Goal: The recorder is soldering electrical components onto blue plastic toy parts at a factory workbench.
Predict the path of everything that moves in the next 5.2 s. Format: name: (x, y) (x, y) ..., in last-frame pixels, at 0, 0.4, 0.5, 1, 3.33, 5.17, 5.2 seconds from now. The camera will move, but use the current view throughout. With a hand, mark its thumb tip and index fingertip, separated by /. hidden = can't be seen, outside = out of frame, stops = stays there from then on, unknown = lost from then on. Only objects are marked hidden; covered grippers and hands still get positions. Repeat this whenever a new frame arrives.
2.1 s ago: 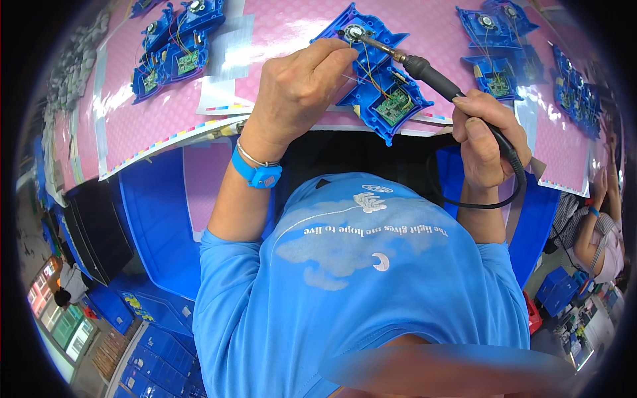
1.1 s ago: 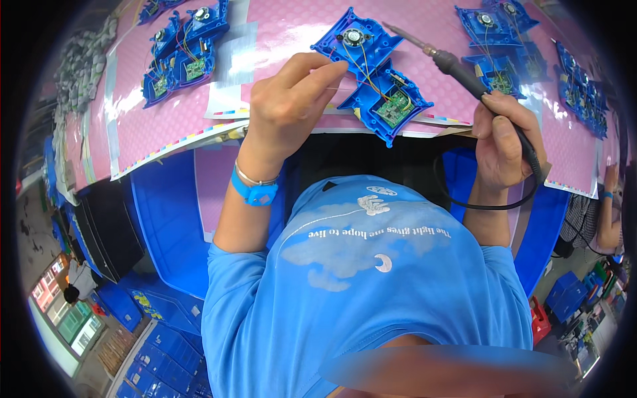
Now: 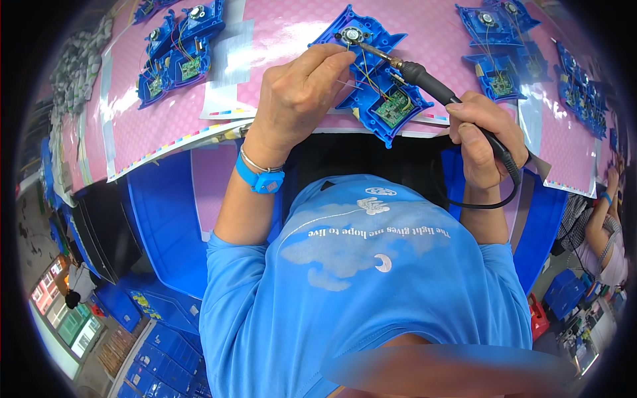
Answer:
black soldering iron: (434, 88) (429, 85) (427, 84) (438, 84) (556, 154) (428, 114) (427, 114)
thin solder wire: (347, 84) (347, 84) (347, 84) (346, 82) hidden (330, 59) (330, 60)
blue wired toy shell: (372, 79) (373, 79) (373, 79) (372, 78) (185, 48) stops
blue wired toy shell: (492, 54) (492, 54) (492, 54) (492, 54) (492, 54) (375, 79) (374, 79)
left hand: (344, 72)/(352, 55) (344, 71)/(352, 56) (344, 71)/(351, 56) (345, 71)/(352, 56) (452, 78)/(484, 77) (325, 66)/(318, 41) (326, 65)/(319, 41)
right hand: (464, 131)/(452, 99) (459, 127)/(447, 99) (457, 125)/(445, 97) (466, 131)/(459, 106) (546, 165)/(546, 149) (441, 156)/(436, 133) (441, 156)/(436, 132)

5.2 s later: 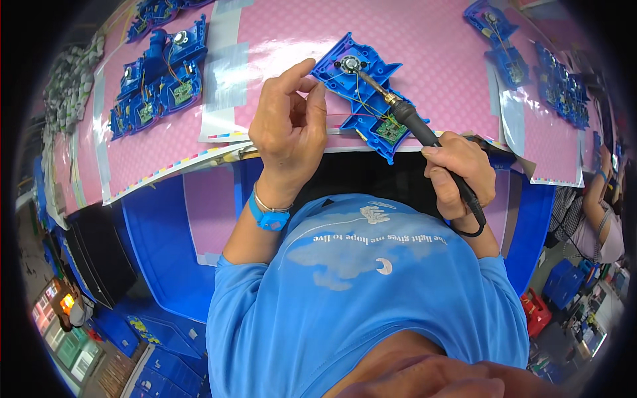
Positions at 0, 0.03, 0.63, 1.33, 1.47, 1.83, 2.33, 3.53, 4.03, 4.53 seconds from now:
black soldering iron: (418, 129) (418, 129) (409, 124) (401, 118) (398, 117) (397, 116) (403, 117) (401, 113) (407, 116) (421, 117)
thin solder wire: (324, 82) (324, 82) (326, 79) (318, 79) (319, 78) (321, 77) (311, 123) (325, 127) (324, 126) (319, 122)
left hand: (319, 88)/(313, 64) (320, 87)/(314, 64) (322, 85)/(316, 64) (314, 85)/(303, 61) (314, 84)/(303, 60) (316, 84)/(306, 58) (302, 104)/(304, 88) (327, 97)/(331, 89) (326, 97)/(328, 88) (326, 93)/(332, 80)
right hand: (432, 168)/(427, 147) (433, 167)/(427, 146) (426, 163)/(420, 142) (423, 156)/(413, 135) (419, 154)/(409, 133) (417, 153)/(408, 134) (422, 155)/(413, 131) (423, 149)/(414, 126) (426, 155)/(419, 135) (436, 159)/(431, 138)

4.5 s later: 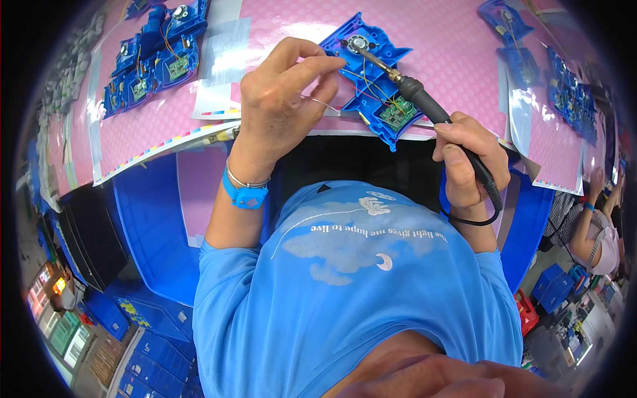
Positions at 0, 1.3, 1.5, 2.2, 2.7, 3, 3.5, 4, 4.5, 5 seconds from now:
black soldering iron: (429, 105) (433, 105) (434, 106) (469, 103) (504, 123) (482, 112) (425, 34) (402, 20) outside (426, 5)
thin solder wire: (320, 102) (342, 106) (341, 104) (336, 131) hidden hidden hidden hidden hidden hidden
blue wired toy shell: (375, 83) (374, 82) (374, 82) (374, 80) (276, 27) (171, 45) (188, 37) stops
blue wired toy shell: hidden hidden hidden hidden hidden hidden (562, 86) (562, 86) (510, 47) (455, 36)
blue wired toy shell: hidden hidden hidden hidden hidden hidden (569, 98) (569, 98) (527, 66) (495, 68)
blue wired toy shell: hidden hidden hidden hidden hidden hidden hidden (556, 94) (529, 74) (506, 68)
blue wired toy shell: hidden hidden hidden hidden hidden hidden hidden (571, 102) (556, 88) (539, 63)
left hand: (329, 73)/(337, 59) (346, 80)/(352, 68) (345, 79)/(351, 68) (339, 113)/(355, 93) (243, 30)/(261, 21) (143, 49)/(153, 35) (426, 77)/(421, 64) (400, 52)/(396, 43) (452, 22)/(448, 11) (431, 35)/(422, 21)
right hand: (442, 150)/(438, 128) (447, 149)/(443, 129) (448, 149)/(444, 128) (485, 146)/(481, 121) (515, 160)/(512, 136) (486, 146)/(485, 129) (477, 97)/(504, 61) (587, 103)/(592, 108) (567, 89)/(567, 86) (528, 59)/(534, 53)

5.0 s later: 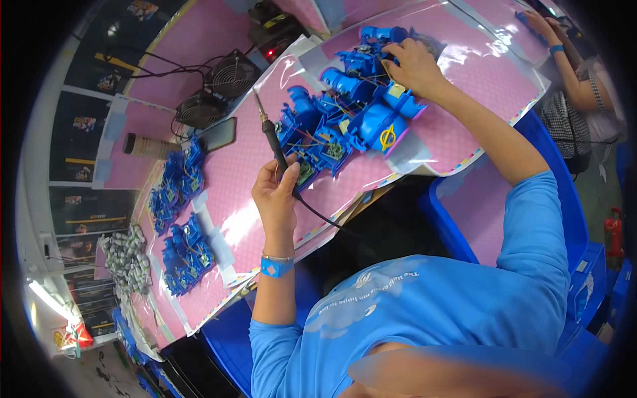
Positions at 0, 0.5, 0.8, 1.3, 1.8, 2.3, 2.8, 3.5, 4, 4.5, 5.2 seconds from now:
black soldering iron: (276, 147) (236, 238) (303, 207) (308, 188) (311, 190) (291, 226) (267, 219) (263, 228) (273, 220) (287, 234) (288, 229)
thin solder wire: hidden hidden hidden hidden (274, 264) (273, 259) (272, 254) (271, 259) (248, 240) (253, 241) (249, 244)
blue wired toy shell: (295, 151) (295, 151) (295, 151) (272, 201) (275, 229) (274, 231) (276, 229) (265, 234) (273, 233) stops
blue wired toy shell: (320, 131) (275, 191) stops
blue wired toy shell: (368, 111) (323, 170) stops
blue wired toy shell: (390, 88) (338, 140) stops
blue wired toy shell: (398, 50) (341, 85) stops
left hand: (294, 163)/(287, 156) (267, 249)/(258, 239) (320, 262)/(306, 244) (259, 224)/(261, 208) (278, 259)/(259, 243) (246, 260)/(239, 244) (271, 246)/(262, 235) (268, 263)/(265, 242) (250, 247)/(248, 249) (257, 245)/(254, 251) (252, 247)/(249, 252)
right hand: (386, 62)/(385, 48) (342, 142)/(308, 118) (309, 248)/(281, 239) (315, 219)/(302, 212) (316, 217)/(305, 213) (300, 253)/(287, 248) (279, 240)/(267, 238) (278, 256)/(268, 251) (293, 242)/(279, 227) (304, 248)/(292, 235) (306, 243)/(295, 230)

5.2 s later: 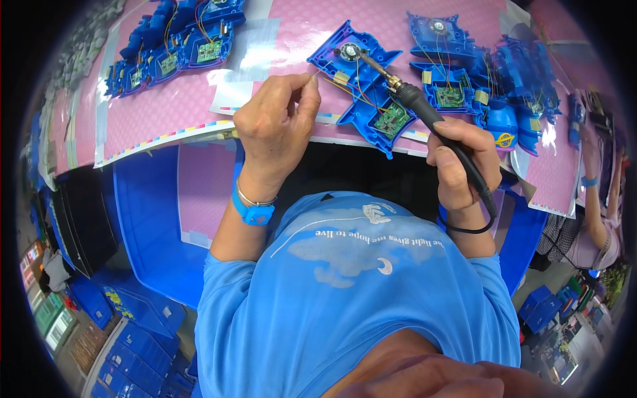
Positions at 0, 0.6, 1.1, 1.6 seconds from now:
black soldering iron: (426, 112) (397, 100) (398, 99) (405, 102)
thin solder wire: (317, 74) (314, 74) (309, 69) (323, 99)
left hand: (313, 81)/(306, 84) (311, 83)/(306, 86) (307, 82)/(305, 71) (318, 92)/(327, 77)
right hand: (437, 148)/(435, 123) (415, 129)/(409, 104) (415, 132)/(409, 106) (422, 135)/(417, 113)

